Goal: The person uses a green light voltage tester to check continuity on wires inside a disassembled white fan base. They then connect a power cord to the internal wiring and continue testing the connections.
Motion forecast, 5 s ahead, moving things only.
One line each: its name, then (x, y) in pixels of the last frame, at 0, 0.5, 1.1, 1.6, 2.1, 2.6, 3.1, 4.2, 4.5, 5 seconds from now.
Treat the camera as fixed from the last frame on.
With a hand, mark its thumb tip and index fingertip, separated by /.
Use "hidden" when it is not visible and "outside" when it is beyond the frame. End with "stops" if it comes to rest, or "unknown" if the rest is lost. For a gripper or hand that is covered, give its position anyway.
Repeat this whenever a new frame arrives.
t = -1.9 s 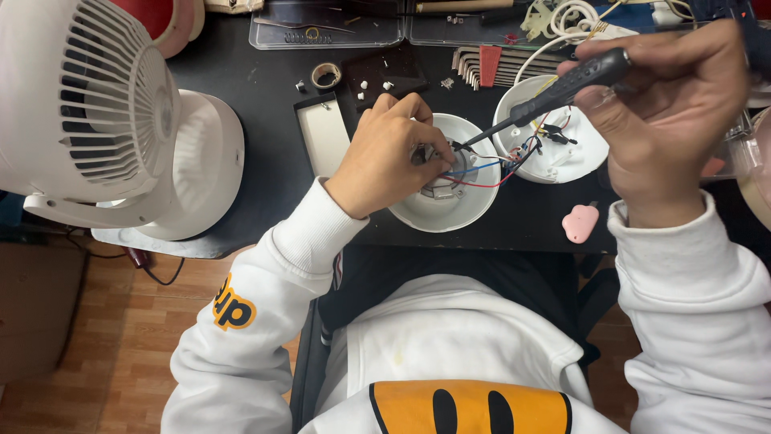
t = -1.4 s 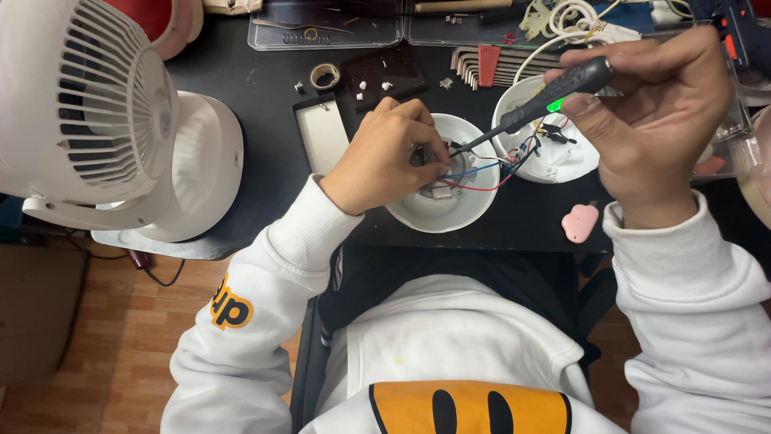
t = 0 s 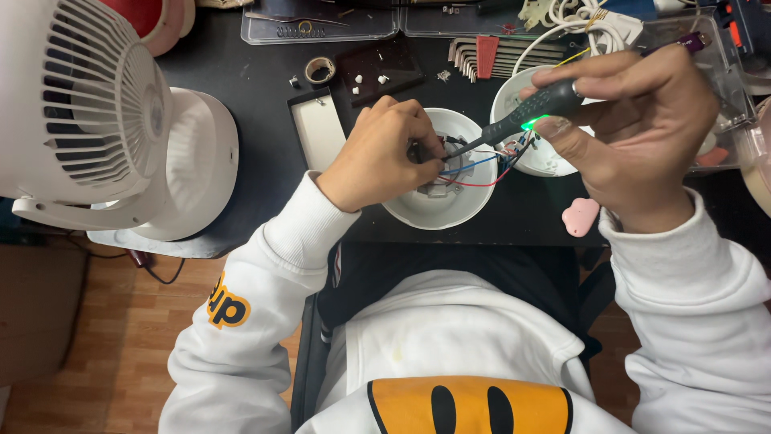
black voltage tester screwdriver: (520, 117) (517, 119) (517, 147) (590, 125) (589, 130) hidden hidden hidden hidden hidden
white round housing with metal plate: (438, 169) (438, 169) (434, 168) (428, 165) (427, 159) (425, 150) stops
left hand: (437, 167)/(441, 160) (439, 196)/(438, 161) (425, 203)/(420, 192) (419, 191)/(408, 194) (418, 187)/(408, 198) (418, 178)/(408, 187) (418, 175)/(415, 183) stops
right hand: (535, 121)/(603, 92) (530, 121)/(596, 94) (495, 141)/(480, 142) (469, 151)/(474, 166) (482, 162)/(483, 172) (469, 143)/(487, 172) (464, 185)/(460, 178) (471, 179)/(470, 188) (460, 177)/(456, 180) (461, 146)/(452, 152)

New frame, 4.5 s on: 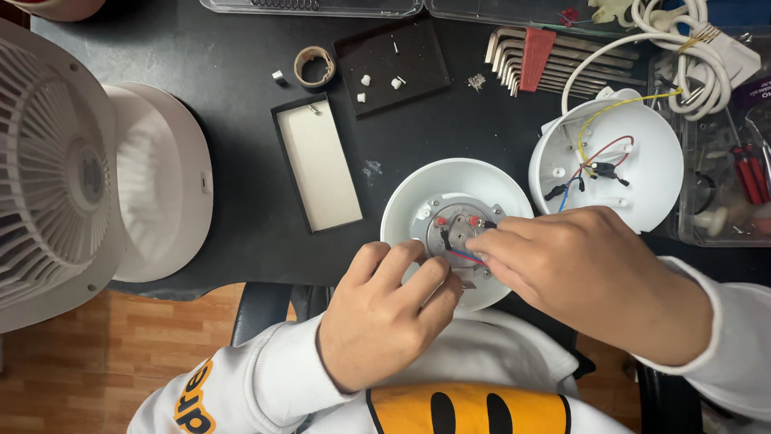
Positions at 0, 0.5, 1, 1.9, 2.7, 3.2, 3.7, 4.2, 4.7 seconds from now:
black voltage tester screwdriver: hidden hidden (607, 263) (549, 257) (528, 239) (551, 253) (528, 282) (511, 271) (524, 254)
white round housing with metal plate: (457, 234) (457, 235) (458, 235) (457, 235) (458, 243) (458, 252) stops
right hand: (494, 252)/(490, 257) (507, 237)/(496, 246) (630, 299)/(652, 282) (561, 295)/(600, 306) (576, 247)/(562, 192) (581, 252)/(624, 203) (545, 272)/(586, 233) (509, 257)/(545, 213) (554, 241)/(586, 185)

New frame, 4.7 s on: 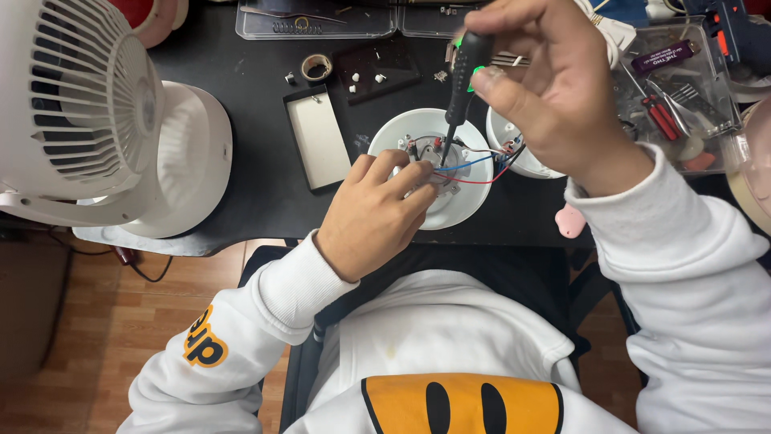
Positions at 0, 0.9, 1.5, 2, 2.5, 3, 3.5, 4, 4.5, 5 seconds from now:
black voltage tester screwdriver: (459, 96) (451, 114) (449, 112) (451, 111) (454, 115) (458, 116) stops
right hand: (474, 75)/(483, 26) (458, 109)/(472, 67) (467, 100)/(459, 63) (456, 97)/(471, 66) (474, 98)/(468, 65) (447, 111)/(482, 75) (476, 95)/(468, 64) (449, 106)/(473, 63) (468, 105)/(469, 65) (451, 108)/(479, 73)

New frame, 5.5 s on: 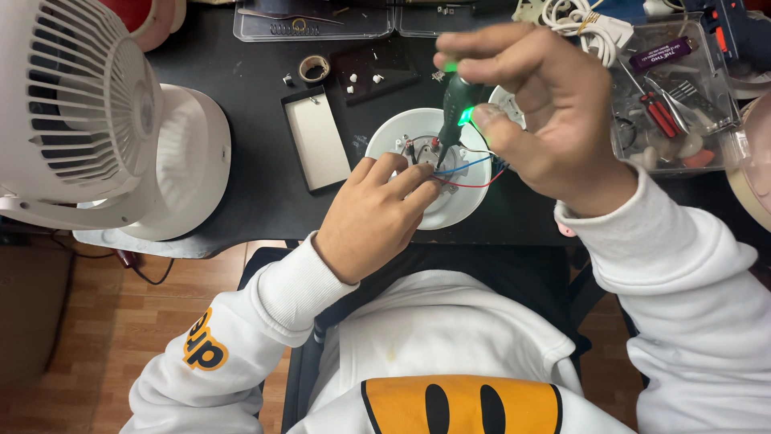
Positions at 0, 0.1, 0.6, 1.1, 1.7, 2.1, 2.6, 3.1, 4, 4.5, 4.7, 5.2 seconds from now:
right hand: (475, 102)/(473, 76) (466, 102)/(472, 74) (447, 113)/(472, 72) (471, 99)/(463, 77) (447, 118)/(475, 73) (448, 114)/(465, 77) (472, 111)/(469, 78) (456, 115)/(475, 71) (458, 125)/(475, 81) (456, 116)/(470, 77) (439, 128)/(477, 84) (462, 107)/(489, 58)

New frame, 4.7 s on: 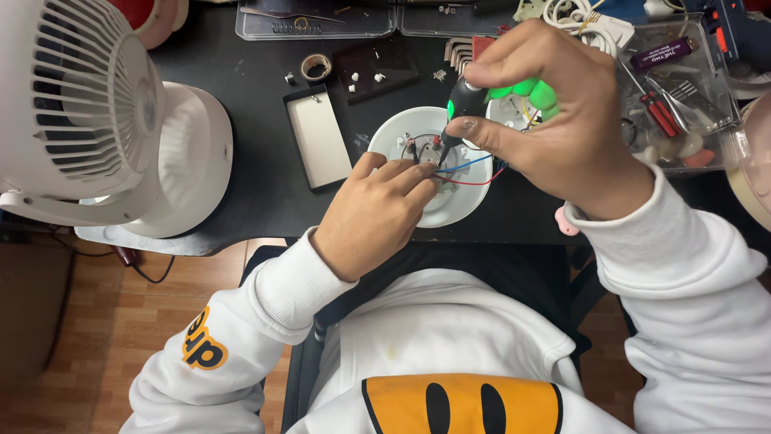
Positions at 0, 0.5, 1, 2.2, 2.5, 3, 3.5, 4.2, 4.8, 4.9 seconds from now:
black voltage tester screwdriver: (458, 118) (462, 113) (636, 72) (522, 177) (526, 176) (563, 192) (532, 186) (507, 188) (502, 189) (501, 188)
white round base cover with wires: (517, 116) (517, 116) (517, 116) (517, 116) (517, 116) (555, 154) (556, 162) stops
small metal thermostat with blue wires: hidden hidden hidden hidden hidden (511, 208) (473, 210) (463, 197) (461, 191) (461, 190)
left hand: (420, 194)/(429, 186) (419, 193)/(432, 184) (419, 190)/(428, 183) (417, 187)/(430, 183) (418, 187)/(433, 183) (423, 178)/(427, 184) (433, 183)/(434, 184) (425, 189)/(433, 183) (428, 183)/(434, 178) (428, 183)/(432, 178)
right hand: (442, 125)/(480, 80) (465, 104)/(492, 55) (623, 71)/(605, 60) (494, 175)/(503, 161) (498, 173)/(500, 165) (532, 177)/(529, 187) (500, 185)/(489, 188) (482, 197)/(478, 169) stops

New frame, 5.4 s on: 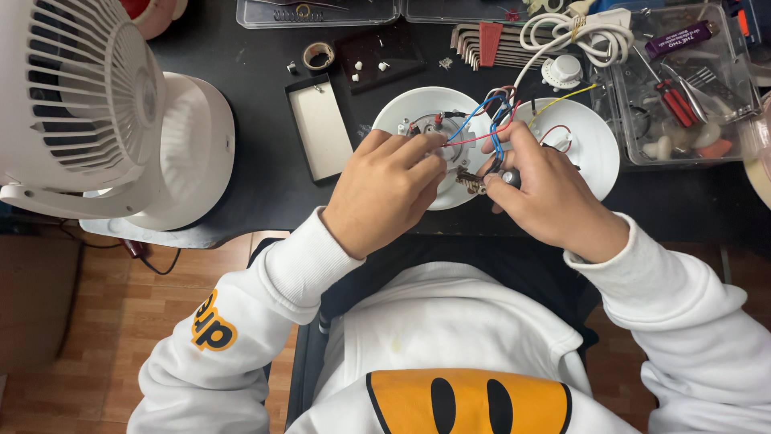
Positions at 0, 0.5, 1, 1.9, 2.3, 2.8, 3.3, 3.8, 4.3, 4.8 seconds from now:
black voltage tester screwdriver: (510, 177) (523, 168) (537, 175) (516, 210) (512, 208) (506, 194) (491, 204) (493, 202) (493, 202) (508, 186)
small metal thermostat with blue wires: (471, 181) (477, 175) (471, 186) (460, 184) (453, 182) (456, 184) (448, 190) (445, 190) (446, 190) (451, 184)
left hand: (435, 176)/(441, 170) (431, 188)/(437, 159) (422, 170)/(431, 158) (445, 205)/(450, 153) (429, 203)/(469, 145) (450, 166)/(450, 154) (451, 160)/(446, 163) (450, 164)/(452, 164) (452, 165)/(449, 164) (440, 175)/(450, 161)
right hand: (497, 181)/(489, 151) (499, 172)/(484, 156) (484, 182)/(480, 173) (474, 172)/(471, 186) (468, 178)/(465, 183) (462, 186)/(463, 186) (451, 198)/(472, 200) (454, 197)/(477, 195) (456, 197)/(474, 197) (462, 179)/(473, 200)

